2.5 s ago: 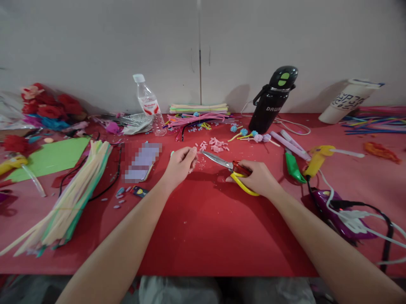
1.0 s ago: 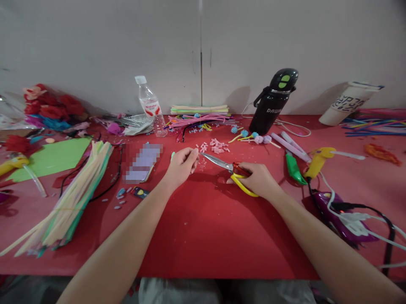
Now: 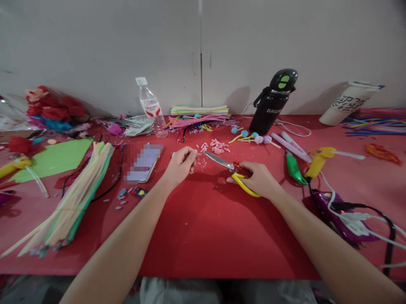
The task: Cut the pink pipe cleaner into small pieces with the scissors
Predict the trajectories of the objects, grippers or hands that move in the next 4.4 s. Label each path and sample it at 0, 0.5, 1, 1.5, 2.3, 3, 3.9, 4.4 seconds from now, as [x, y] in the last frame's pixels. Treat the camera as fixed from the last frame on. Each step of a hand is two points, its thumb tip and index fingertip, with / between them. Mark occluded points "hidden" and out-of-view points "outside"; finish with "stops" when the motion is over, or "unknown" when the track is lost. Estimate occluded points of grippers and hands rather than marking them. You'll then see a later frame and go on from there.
short pink pipe cleaner: [199, 153] [198, 152] [199, 154] [199, 155] [199, 155] [200, 157] [181, 151] [190, 153]
left hand: [198, 152]/[196, 160] [197, 153]/[195, 160] [196, 155]/[194, 160] [198, 157]/[195, 162] [197, 157]/[194, 163] [197, 156]/[195, 164] [182, 153]/[176, 161] [190, 156]/[186, 160]
right hand: [230, 181]/[245, 177] [229, 181]/[244, 177] [230, 181]/[246, 177] [230, 182]/[246, 178] [230, 181]/[246, 178] [230, 181]/[246, 178] [230, 176]/[246, 175] [232, 170]/[246, 173]

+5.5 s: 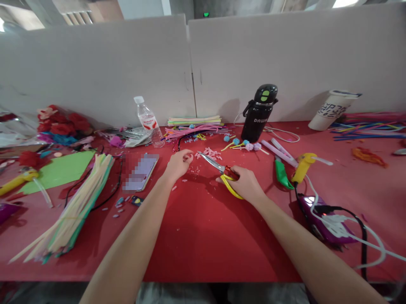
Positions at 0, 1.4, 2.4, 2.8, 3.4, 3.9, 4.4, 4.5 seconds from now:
left hand: [193, 159]/[194, 156] [189, 158]/[185, 169] stops
right hand: [222, 179]/[235, 180] [218, 186]/[232, 185] stops

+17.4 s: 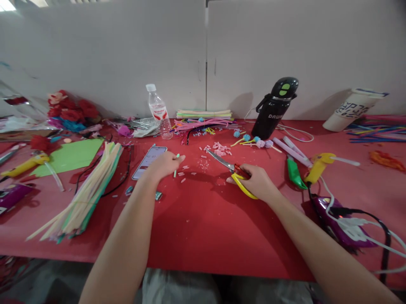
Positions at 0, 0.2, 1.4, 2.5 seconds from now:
short pink pipe cleaner: [185, 156] [187, 153] [200, 148] [201, 149]
left hand: [185, 159]/[175, 168] [188, 154]/[182, 161] [200, 153]/[199, 152] [199, 150]/[200, 156]

